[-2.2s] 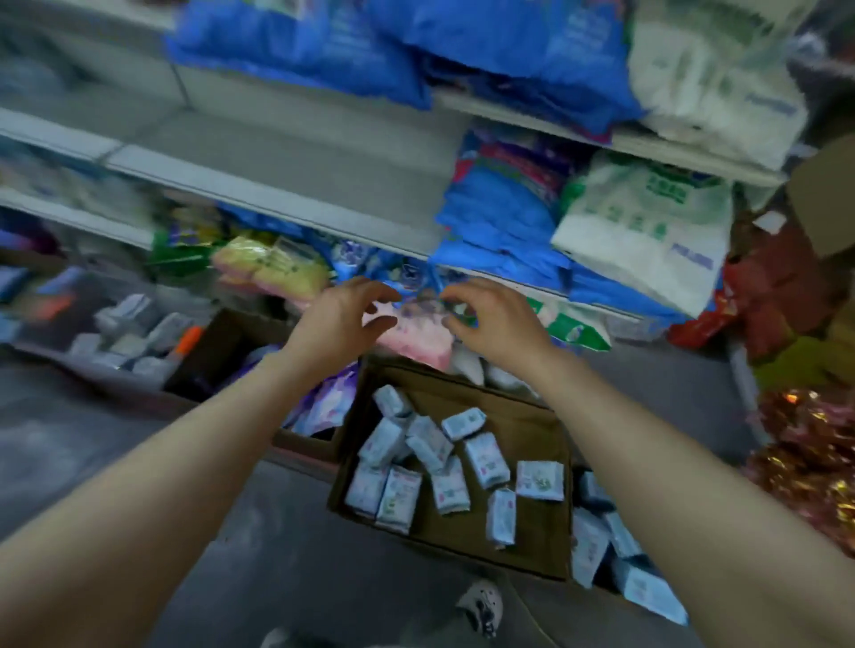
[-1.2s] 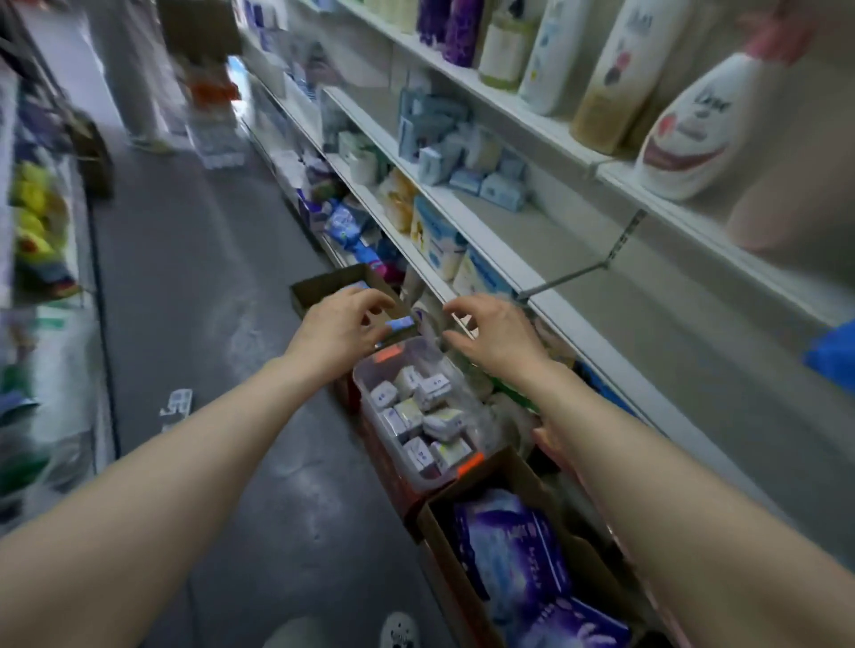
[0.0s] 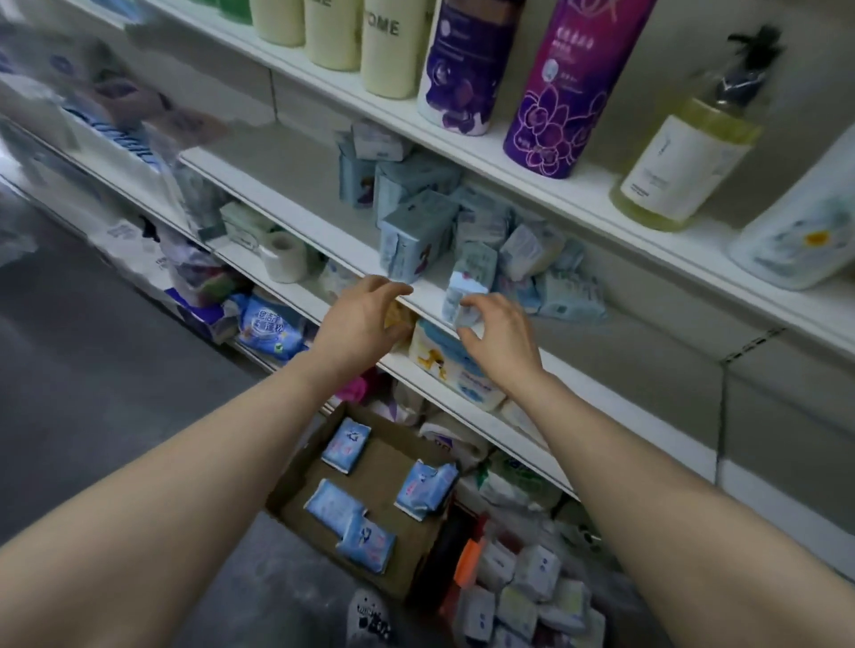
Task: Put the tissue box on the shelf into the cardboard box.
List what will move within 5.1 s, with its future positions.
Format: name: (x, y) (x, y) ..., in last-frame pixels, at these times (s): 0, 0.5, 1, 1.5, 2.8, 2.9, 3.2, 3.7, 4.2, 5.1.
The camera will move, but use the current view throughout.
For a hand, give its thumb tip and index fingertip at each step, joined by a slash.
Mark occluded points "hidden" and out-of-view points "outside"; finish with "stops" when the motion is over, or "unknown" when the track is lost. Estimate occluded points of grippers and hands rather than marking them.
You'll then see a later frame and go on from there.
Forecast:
large light-blue tissue pack with cartoon girl: (417, 235) (417, 235) (419, 238) (459, 322) outside outside outside outside outside outside
small pale-blue tissue pack with leaf print: (469, 279) (469, 279) (457, 285) (525, 358) outside outside outside outside hidden hidden
left hand: (404, 328)/(404, 291) (414, 256)/(416, 214) (408, 265)/(414, 232) (432, 310)/(454, 283) outside outside outside outside outside outside
right hand: (462, 330)/(464, 304) (436, 277)/(468, 276) (438, 296)/(465, 275) (509, 373)/(550, 356) outside outside outside outside outside outside

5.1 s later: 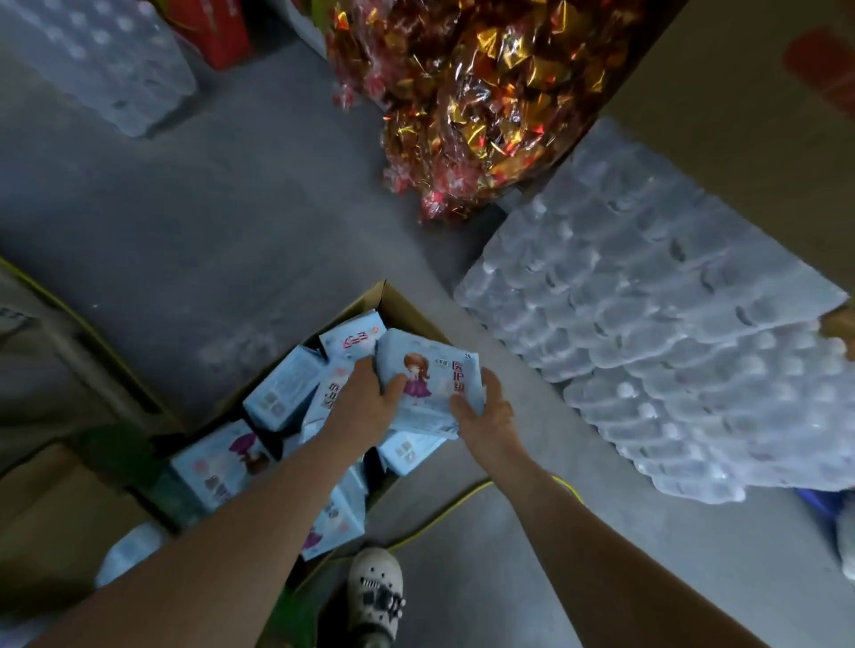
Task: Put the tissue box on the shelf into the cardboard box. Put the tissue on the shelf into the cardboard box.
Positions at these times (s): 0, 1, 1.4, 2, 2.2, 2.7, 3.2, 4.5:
large light-blue tissue pack with cartoon girl: (427, 381) (363, 372) (363, 372) hidden hidden hidden hidden hidden
left hand: (405, 371)/(385, 363) (348, 390)/(358, 368) outside unknown
right hand: (448, 394)/(471, 371) (411, 404)/(415, 372) outside unknown

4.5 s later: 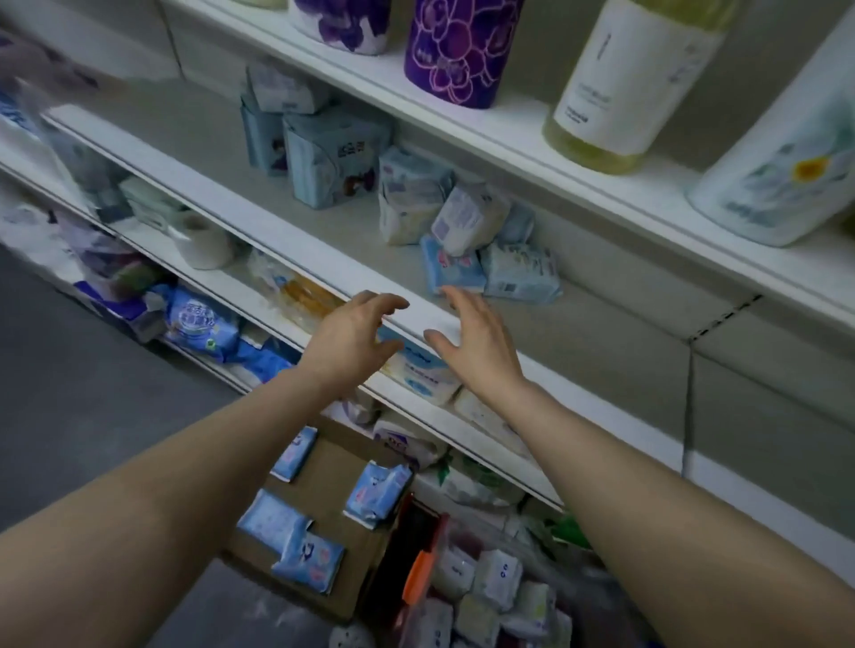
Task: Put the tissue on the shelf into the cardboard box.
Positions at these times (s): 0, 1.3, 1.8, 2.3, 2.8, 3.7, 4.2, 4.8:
small white and yellowish tissue pack: (409, 210) (358, 232) (412, 402) (513, 607) outside hidden hidden hidden
small white and lilac tissue pack: (469, 218) (440, 259) (495, 459) outside outside hidden hidden hidden
flat bright-blue tissue pack: (452, 267) (452, 267) (452, 267) (452, 267) (452, 267) (452, 267) (453, 280) (474, 395)
small pale-blue tissue pack with leaf print: (520, 271) (520, 271) (520, 271) (520, 271) (520, 271) (520, 271) (502, 285) (546, 452)
left hand: (402, 340)/(403, 301) (354, 251)/(367, 209) (404, 417)/(426, 366) (505, 613)/(512, 552) (518, 527)/(525, 478) (454, 297)/(461, 242) (448, 310)/(451, 268) (490, 434)/(482, 372)
right hand: (428, 330)/(442, 286) (431, 282)/(479, 233) (477, 478)/(550, 430) outside/(618, 635) (606, 587)/(601, 532) (497, 291)/(524, 247) (495, 308)/(523, 272) (515, 481)/(598, 453)

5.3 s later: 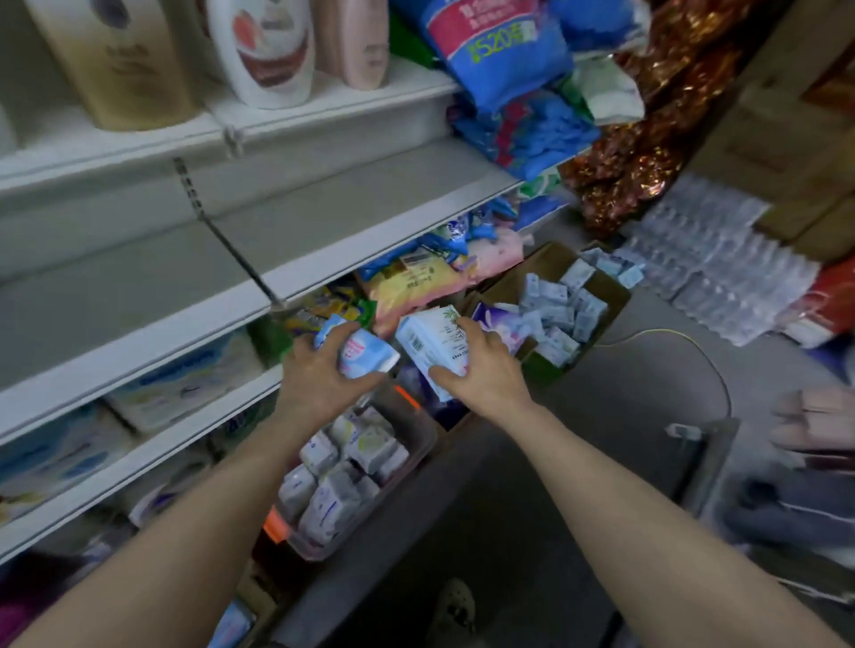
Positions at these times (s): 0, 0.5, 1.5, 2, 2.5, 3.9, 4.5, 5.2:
flat bright-blue tissue pack: (358, 350) (544, 319) (591, 269) (549, 295) (532, 290) (220, 537) (198, 604) (198, 604)
small pale-blue tissue pack with leaf print: (434, 345) (635, 322) (691, 243) (634, 240) hidden hidden hidden hidden
left hand: (386, 371)/(355, 327) (602, 333)/(574, 289) (656, 241)/(642, 220) (642, 239)/(609, 232) (636, 227)/(597, 218) (300, 588)/(275, 590) (24, 643)/outside outside
right hand: (434, 369)/(462, 320) (637, 335)/(661, 306) (694, 244)/(709, 235) (647, 228)/(647, 229) (621, 232)/(609, 234) (297, 483)/(275, 481) (79, 523)/(35, 528) outside

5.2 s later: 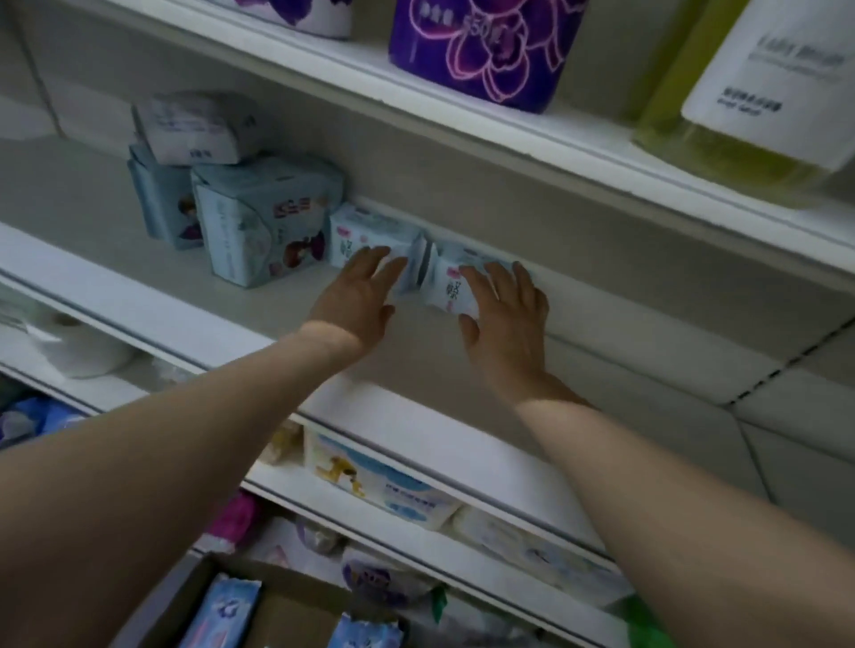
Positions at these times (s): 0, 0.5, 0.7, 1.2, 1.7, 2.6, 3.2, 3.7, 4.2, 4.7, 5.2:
small light-blue tissue pack with pink logo: (374, 243) (385, 255) (379, 270) (396, 370) outside hidden outside outside outside outside hidden
small light-blue tissue pack with pink logo: (461, 281) (464, 283) (462, 290) (476, 410) outside hidden hidden outside outside stops
left hand: (388, 302)/(398, 248) (380, 276)/(387, 210) (374, 294)/(377, 240) (376, 396)/(393, 336) outside/(679, 647) unknown
right hand: (467, 322)/(469, 273) (466, 303)/(502, 250) (457, 314)/(493, 282) (475, 450)/(528, 405) outside unknown

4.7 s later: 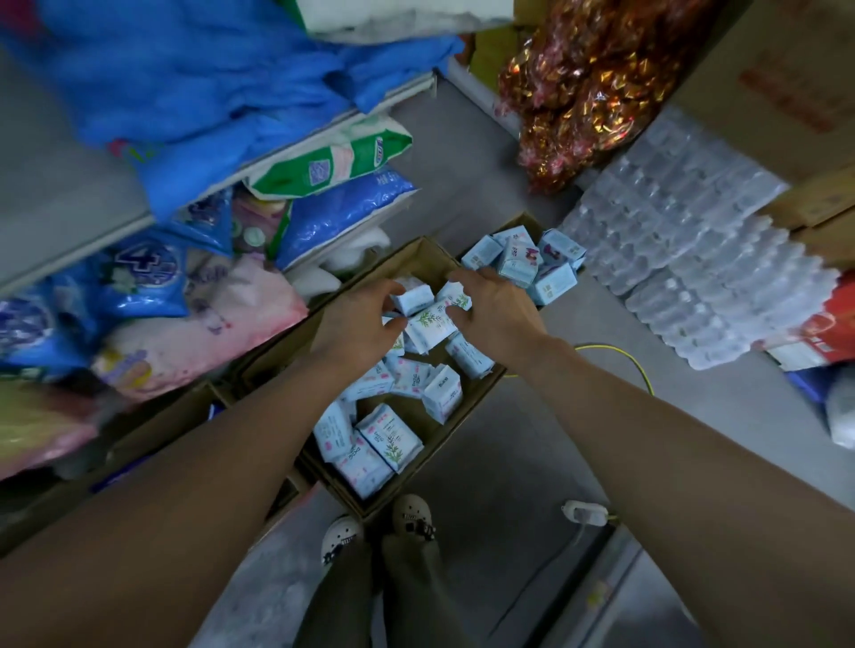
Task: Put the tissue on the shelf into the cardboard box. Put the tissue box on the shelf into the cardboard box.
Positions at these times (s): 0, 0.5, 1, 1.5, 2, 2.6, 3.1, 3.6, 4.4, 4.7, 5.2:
left hand: (404, 317)/(401, 286) (276, 413)/(258, 360) outside unknown
right hand: (452, 302)/(450, 273) (366, 379)/(340, 321) outside unknown

